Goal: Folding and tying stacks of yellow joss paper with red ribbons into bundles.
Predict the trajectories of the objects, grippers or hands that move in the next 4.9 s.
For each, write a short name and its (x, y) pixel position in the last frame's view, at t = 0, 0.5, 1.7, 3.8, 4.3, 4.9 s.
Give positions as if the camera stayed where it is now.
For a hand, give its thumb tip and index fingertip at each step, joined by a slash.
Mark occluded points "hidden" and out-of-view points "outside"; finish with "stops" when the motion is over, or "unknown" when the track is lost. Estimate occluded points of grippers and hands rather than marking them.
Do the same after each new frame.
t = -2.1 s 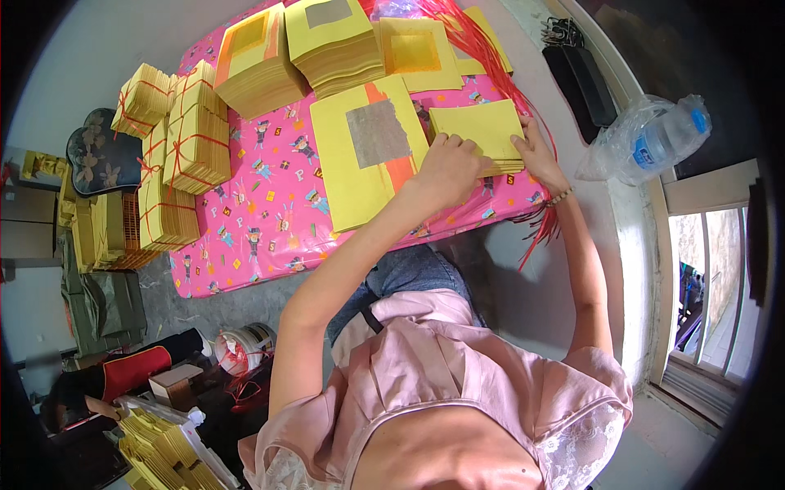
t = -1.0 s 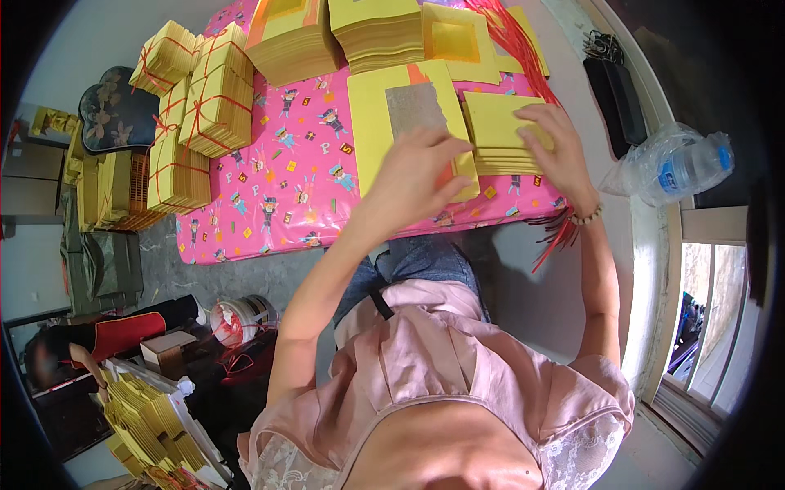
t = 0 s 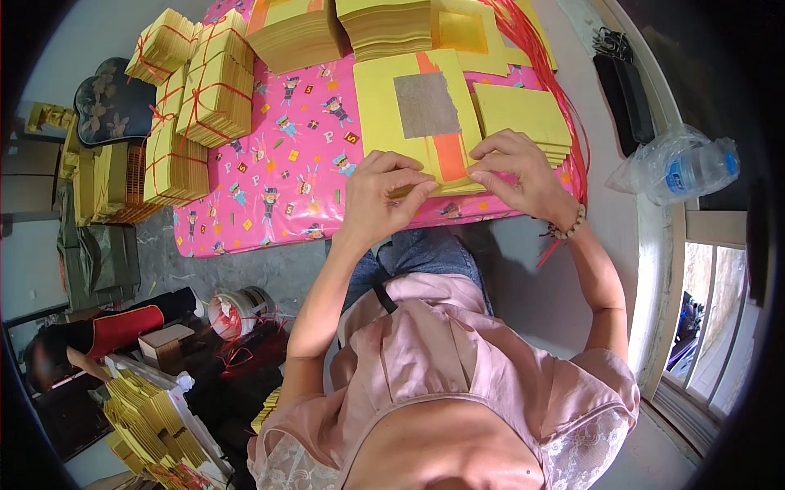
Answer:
yellow joss paper with silver foil: (420, 120) (419, 120) (411, 81) stops
left hand: (429, 186)/(428, 177) (428, 184)/(426, 176) (444, 146)/(432, 91) (439, 138)/(428, 90) (427, 137)/(413, 85) (361, 85)/(337, 72)
right hand: (478, 179)/(479, 172) (477, 178)/(478, 171) (437, 51)/(437, 45) (444, 138)/(435, 90) unknown

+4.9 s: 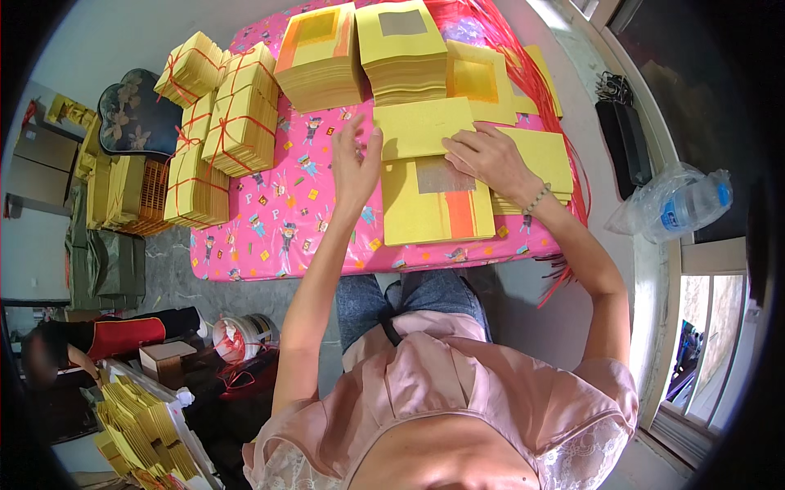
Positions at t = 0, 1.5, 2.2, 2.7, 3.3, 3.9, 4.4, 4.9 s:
yellow joss paper with silver foil: (424, 129) (528, 159) (521, 165) (519, 167) (523, 160) stops
left hand: (380, 133)/(358, 117) (499, 165)/(489, 122) (506, 193)/(514, 183) (506, 193)/(509, 188) (434, 209)/(439, 188) (427, 245)/(427, 220) stops
right hand: (453, 161)/(448, 143) (553, 168)/(555, 160) (552, 174)/(555, 165) (532, 181)/(538, 166) (523, 176)/(523, 163) (484, 238)/(483, 221) (485, 225)/(485, 219) (484, 226)/(485, 222)

